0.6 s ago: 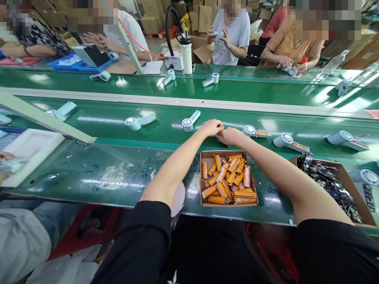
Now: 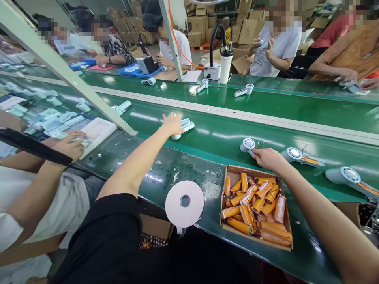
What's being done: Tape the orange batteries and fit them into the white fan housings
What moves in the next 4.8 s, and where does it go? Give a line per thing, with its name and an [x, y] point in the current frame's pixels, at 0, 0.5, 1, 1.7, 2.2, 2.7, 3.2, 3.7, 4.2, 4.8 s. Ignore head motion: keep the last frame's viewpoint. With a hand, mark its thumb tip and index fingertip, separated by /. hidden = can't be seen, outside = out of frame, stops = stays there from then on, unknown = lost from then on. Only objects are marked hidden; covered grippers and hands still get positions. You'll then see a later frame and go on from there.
white foam tape roll: [185, 203] [185, 203] [185, 203] [173, 198] [151, 186] [182, 192] [202, 201] [209, 203] [212, 205] [210, 208]
white fan housing: [251, 148] [255, 150] [259, 152] [311, 179] stops
white fan housing: [182, 123] [194, 150] [198, 161] stops
white fan housing: [182, 130] [193, 159] [191, 173] stops
orange battery: hidden hidden hidden hidden hidden [233, 215] [250, 207] [285, 212] [255, 224] [261, 221]
left hand: [185, 130]/[180, 128] [192, 156]/[189, 156] [170, 216]/[185, 202] [178, 212]/[179, 204] [174, 206]/[160, 188] [189, 215]/[187, 195] [194, 217]/[203, 204] [198, 218]/[210, 206] [200, 218]/[217, 211] [218, 234]/[220, 217]
right hand: [253, 156]/[253, 156] [258, 157]/[255, 155] [263, 156]/[258, 154] [264, 163]/[263, 160] [186, 262]/[190, 260] [232, 215]/[230, 208] [253, 202]/[253, 189] [287, 220]/[308, 217] [250, 230]/[265, 234] [253, 216]/[261, 200]

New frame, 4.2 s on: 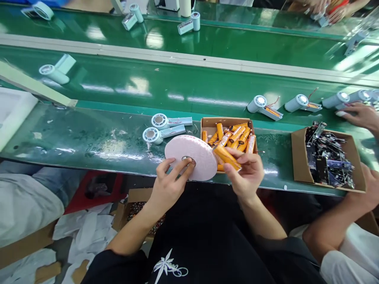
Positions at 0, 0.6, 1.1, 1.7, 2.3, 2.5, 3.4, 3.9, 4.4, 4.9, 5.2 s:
white foam tape roll: [190, 159] [188, 160] [170, 169] [170, 169] [170, 169] [170, 169] [158, 166] [151, 159] [166, 156] [179, 157] [172, 165]
white fan housing: [169, 121] [169, 121] [169, 121] [203, 102] [207, 100] [209, 101] [227, 102] stops
orange battery: [227, 158] [233, 153] [280, 147] [254, 91] [213, 102] [214, 103] [225, 105] [235, 107] stops
left hand: [181, 172]/[195, 162] [200, 180]/[198, 165] [171, 154]/[171, 144] [200, 104]/[202, 105] [210, 94]/[211, 95] [210, 95]/[212, 95] [158, 185]/[162, 170] [164, 176]/[158, 164] [173, 180]/[170, 166] [171, 174]/[180, 160] [176, 190]/[178, 167]
right hand: [225, 166]/[237, 165] [227, 153]/[233, 140] [274, 150]/[303, 137] [248, 98]/[261, 77] [212, 107]/[209, 101] [210, 107]/[210, 103] [210, 114]/[210, 113] [182, 201]/[184, 190] [227, 169]/[223, 174] [220, 165]/[215, 164] [230, 158]/[222, 158]

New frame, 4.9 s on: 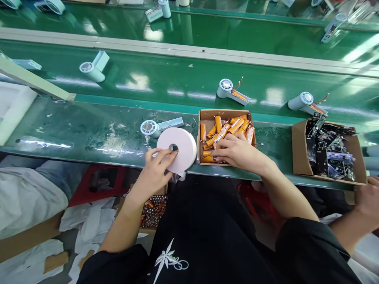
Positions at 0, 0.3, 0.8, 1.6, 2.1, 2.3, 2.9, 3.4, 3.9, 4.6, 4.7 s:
white foam tape roll: [176, 150] [170, 157] stops
orange battery: [210, 159] [218, 153] [222, 190] [226, 189] [218, 181] [214, 179] [217, 183] [215, 185] [212, 186] [220, 188] [219, 187]
left hand: [169, 166]/[178, 152] [174, 182]/[176, 159] [210, 194]/[213, 188] [225, 191]/[231, 187] [220, 194]/[224, 178] [216, 186]/[225, 177] [220, 191]/[223, 177] [216, 185]/[220, 185] [211, 195]/[221, 189] [212, 201]/[227, 187] [209, 201]/[225, 183]
right hand: [217, 158]/[213, 157] [227, 148]/[218, 149] [228, 164]/[222, 163] [245, 186]/[244, 168] [228, 176]/[225, 172] [230, 174]/[226, 170] [219, 193]/[216, 176] [214, 195]/[216, 176] [211, 196]/[211, 180] [225, 198]/[225, 176] [223, 197]/[225, 176]

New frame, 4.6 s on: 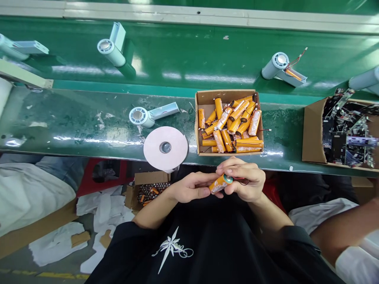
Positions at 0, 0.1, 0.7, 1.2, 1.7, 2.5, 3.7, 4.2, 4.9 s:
white foam tape roll: [166, 148] [166, 148] [166, 148] [167, 148] [180, 159] [184, 152] [99, 146] stops
white fan housing: [152, 114] [152, 114] [152, 114] [152, 114] [152, 114] [152, 114] [172, 92] [215, 69] [220, 66]
orange battery: [220, 183] [220, 182] [221, 181] [244, 169] [218, 169] [220, 156] outside outside [225, 56]
left hand: [212, 195]/[229, 180] [209, 196]/[227, 175] [222, 192]/[232, 184] [158, 166]/[166, 152] [164, 171]/[182, 169] [170, 168]/[194, 168] [162, 96]/[170, 97] [212, 73]/[213, 73] [229, 62]/[229, 61]
right hand: [226, 194]/[227, 170] [225, 193]/[227, 171] [222, 196]/[226, 175] [244, 168]/[250, 154] [210, 166]/[213, 151] [221, 161]/[215, 154] [366, 128]/outside [237, 54]/[241, 38] [220, 81]/[222, 77]

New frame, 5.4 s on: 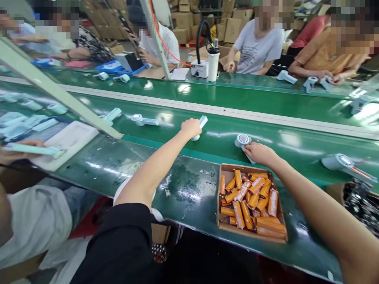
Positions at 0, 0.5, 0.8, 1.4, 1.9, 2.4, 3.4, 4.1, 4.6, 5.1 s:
white foam tape roll: [131, 192] [131, 192] [131, 192] [134, 193] [123, 206] [143, 188] [198, 204] [190, 219] [214, 244] [161, 201]
white fan housing: [245, 145] [246, 143] [251, 143] [258, 147] [258, 156] [319, 169] stops
white fan housing: [198, 128] [180, 131] [169, 132] [195, 167] stops
white fan housing: [144, 121] [159, 132] [169, 139] [195, 185] stops
orange battery: hidden hidden hidden hidden hidden hidden [243, 219] [269, 206] [269, 217] [306, 223]
right hand: [244, 149]/[244, 151] [247, 152]/[246, 151] [249, 150]/[247, 150] [256, 150]/[252, 151] [265, 163]/[263, 158] [178, 266]/[183, 260] [234, 219]/[231, 201] [263, 215]/[264, 197] [282, 218]/[286, 207] [312, 229]/[332, 234]

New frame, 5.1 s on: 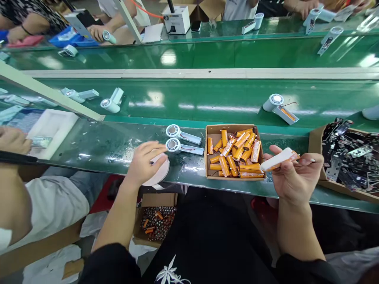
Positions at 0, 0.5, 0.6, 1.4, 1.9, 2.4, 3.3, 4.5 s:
white foam tape roll: [154, 168] [148, 167] [148, 167] [148, 167] [148, 167] [146, 178] [147, 166] [189, 167]
white fan housing: [181, 134] [189, 120] [199, 102] [216, 108] [214, 104] [218, 105] [224, 106] [224, 106]
orange battery: [280, 160] [321, 165] [305, 132] [219, 108] [222, 109] [225, 109] [232, 112] [232, 112]
left hand: [164, 155]/[168, 150] [185, 120]/[185, 123] [193, 109]/[194, 112] [216, 97]/[215, 98] [192, 132]/[194, 127] [154, 198]/[154, 173] [154, 181]/[148, 170] [183, 182]/[191, 170]
right hand: [282, 162]/[302, 164] [320, 162]/[355, 162] [299, 130]/[332, 117] [215, 111]/[215, 106] [216, 110]/[218, 112] [222, 113]/[220, 112] [202, 171]/[201, 168] [216, 150]/[228, 153]

